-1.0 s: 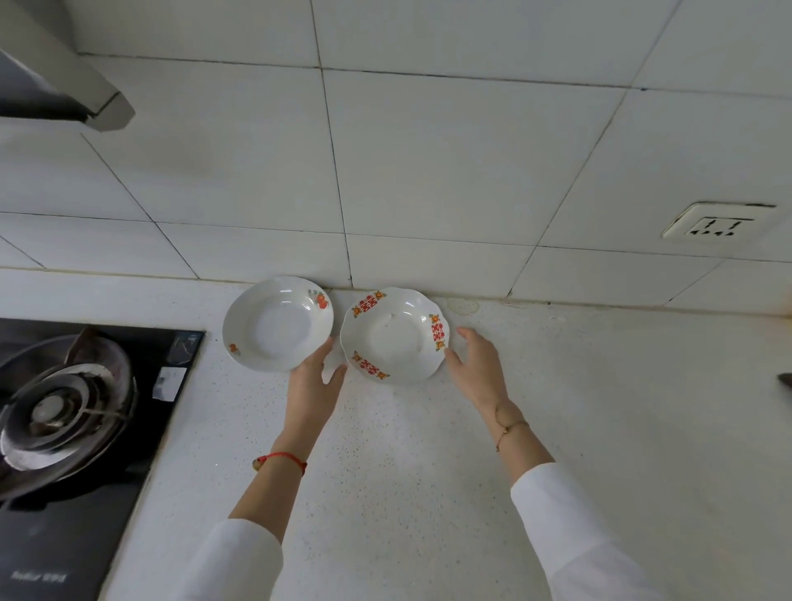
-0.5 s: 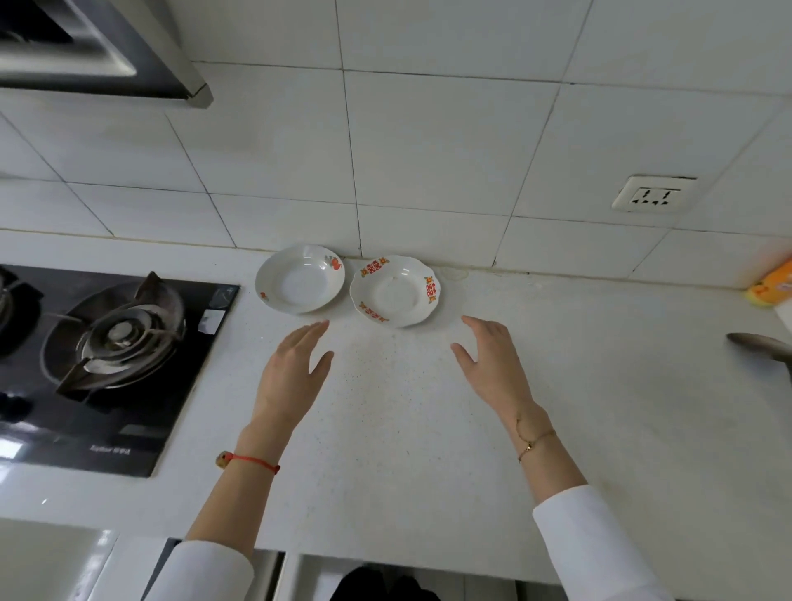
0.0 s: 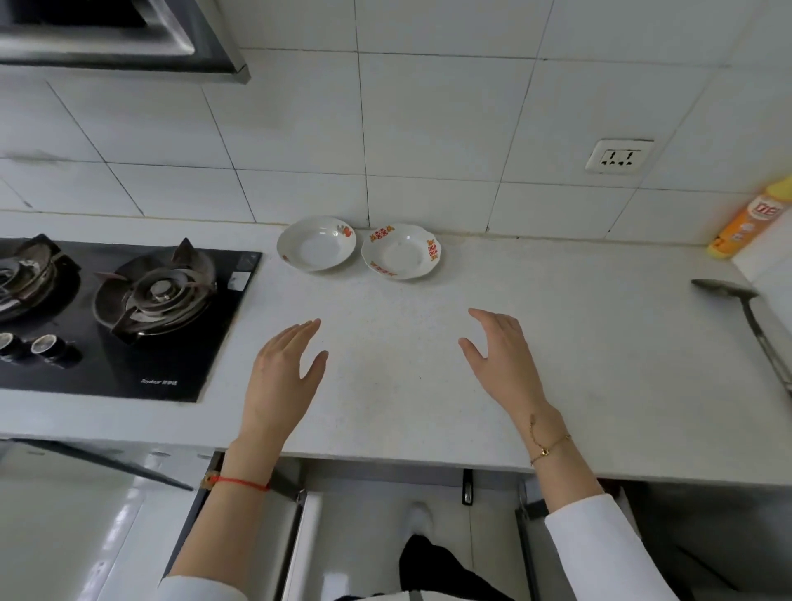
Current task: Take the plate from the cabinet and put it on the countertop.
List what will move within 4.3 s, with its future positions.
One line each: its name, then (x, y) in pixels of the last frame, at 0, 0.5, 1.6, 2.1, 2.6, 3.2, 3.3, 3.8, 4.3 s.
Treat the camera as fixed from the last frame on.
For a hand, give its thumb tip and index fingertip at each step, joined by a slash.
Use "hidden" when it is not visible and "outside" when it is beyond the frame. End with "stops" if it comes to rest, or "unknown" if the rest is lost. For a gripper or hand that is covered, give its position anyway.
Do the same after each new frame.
left hand: (323, 356)/(316, 323) (273, 496)/(275, 451) outside (477, 599)/(471, 556) (468, 500)/(467, 480) (469, 448)/(463, 429) (471, 443)/(462, 423) (478, 425)/(467, 408) (477, 435)/(479, 422)
right hand: (465, 337)/(474, 308) (473, 496)/(489, 452) outside (608, 583)/(610, 544) (543, 494)/(548, 475) (531, 449)/(536, 437) (530, 444)/(536, 432) (529, 429)/(533, 424) (529, 435)/(524, 435)

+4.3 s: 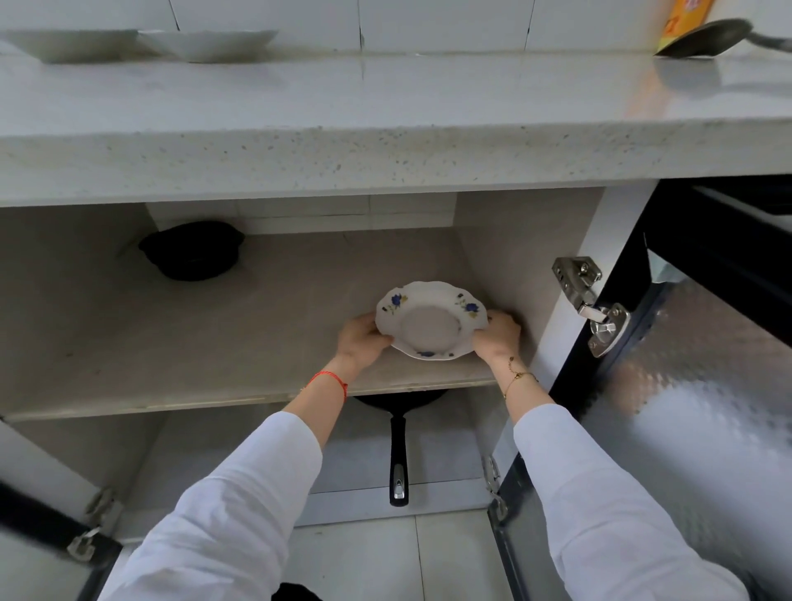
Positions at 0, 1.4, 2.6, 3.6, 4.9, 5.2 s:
white plate with blue flowers: (431, 321) (330, 362) hidden hidden outside outside
left hand: (389, 343)/(393, 325) (274, 414)/(259, 372) unknown
right hand: (477, 327)/(468, 332) (395, 377)/(390, 346) unknown

